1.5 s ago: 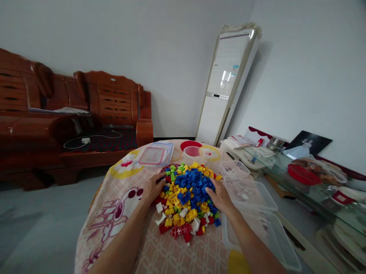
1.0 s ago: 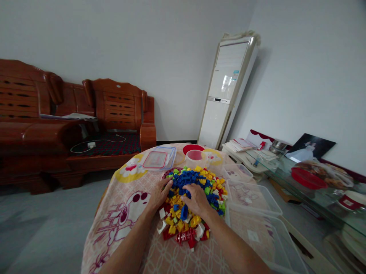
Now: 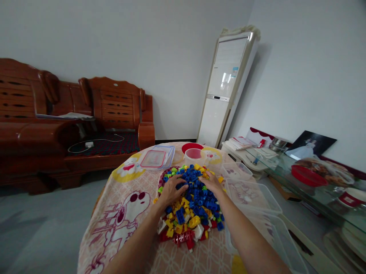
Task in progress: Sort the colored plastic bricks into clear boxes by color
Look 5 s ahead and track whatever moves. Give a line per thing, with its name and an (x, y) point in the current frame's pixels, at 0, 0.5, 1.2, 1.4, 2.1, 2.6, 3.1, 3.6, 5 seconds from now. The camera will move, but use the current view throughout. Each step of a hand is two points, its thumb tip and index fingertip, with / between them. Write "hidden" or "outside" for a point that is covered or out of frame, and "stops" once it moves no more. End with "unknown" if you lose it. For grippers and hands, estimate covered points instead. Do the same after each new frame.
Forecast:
large clear plastic box: (265, 239) (265, 239) (265, 239) (265, 239) (265, 239) (265, 239) (259, 237) (254, 233) (258, 238)
left hand: (187, 185)/(186, 182) (173, 180)/(168, 177) (190, 180)/(187, 171) (189, 177)/(189, 171) (175, 177)/(179, 179) (168, 189)/(167, 181) (176, 199)/(173, 185) (177, 192)/(176, 183) (161, 194)/(163, 189)

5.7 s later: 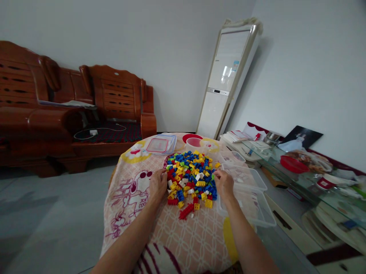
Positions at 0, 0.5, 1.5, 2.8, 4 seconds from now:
right hand: (217, 177)/(212, 175) (219, 176)/(216, 174) (219, 171)/(217, 172) (198, 191)/(190, 184) (202, 186)/(198, 179)

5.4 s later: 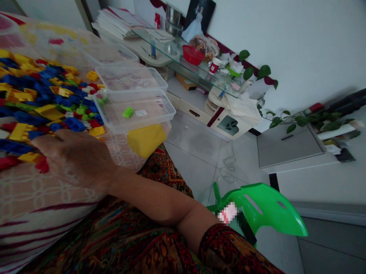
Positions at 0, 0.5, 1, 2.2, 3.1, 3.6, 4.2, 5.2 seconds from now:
small green brick: hidden hidden hidden hidden (44, 121) (63, 122) (99, 106) hidden
right hand: (43, 156)/(35, 144) (39, 161)/(28, 151) (111, 108)/(104, 103) (85, 114)/(84, 114) (57, 113)/(43, 113) (66, 124)/(65, 125) (100, 106)/(98, 103) (77, 113)/(77, 115)

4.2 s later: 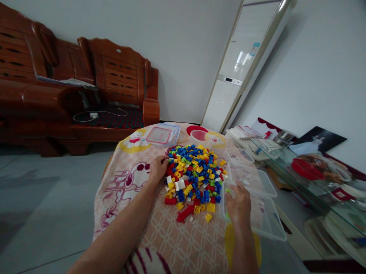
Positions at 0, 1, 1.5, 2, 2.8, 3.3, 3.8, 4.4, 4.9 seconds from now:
right hand: (228, 191)/(226, 187) (210, 183)/(208, 183) (229, 187)/(224, 185) (214, 184)/(213, 188) (220, 184)/(219, 183) (217, 199)/(212, 193) (203, 190)/(198, 185) (210, 194)/(208, 194) (226, 191)/(221, 190)

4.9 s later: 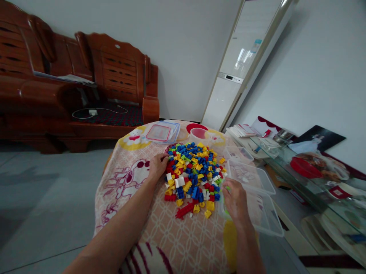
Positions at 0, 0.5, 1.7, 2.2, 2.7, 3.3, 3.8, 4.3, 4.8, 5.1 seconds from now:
right hand: (225, 188)/(221, 187) (215, 191)/(212, 194) (223, 190)/(219, 188) (210, 188)/(206, 188) (208, 189)/(206, 187) (231, 191)/(228, 190) (219, 197)/(216, 195) (216, 196)/(214, 193) (216, 186)/(212, 183) (219, 190)/(216, 192)

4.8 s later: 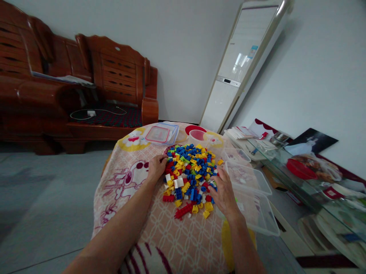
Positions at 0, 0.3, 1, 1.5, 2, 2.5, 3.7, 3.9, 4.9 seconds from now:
left hand: (165, 159)/(168, 157) (165, 159)/(168, 158) (166, 159)/(168, 158) (166, 159)/(168, 158) (166, 159)/(168, 157) (166, 159)/(169, 157) (164, 155)/(167, 155) (162, 154)/(166, 155) (168, 171)/(172, 171)
right hand: (214, 187)/(211, 184) (217, 191)/(215, 193) (213, 188)/(211, 187) (231, 193)/(231, 192) (200, 183)/(194, 178) (198, 178)/(198, 181) (196, 180)/(197, 173) (175, 186)/(175, 178) (193, 202)/(195, 191)

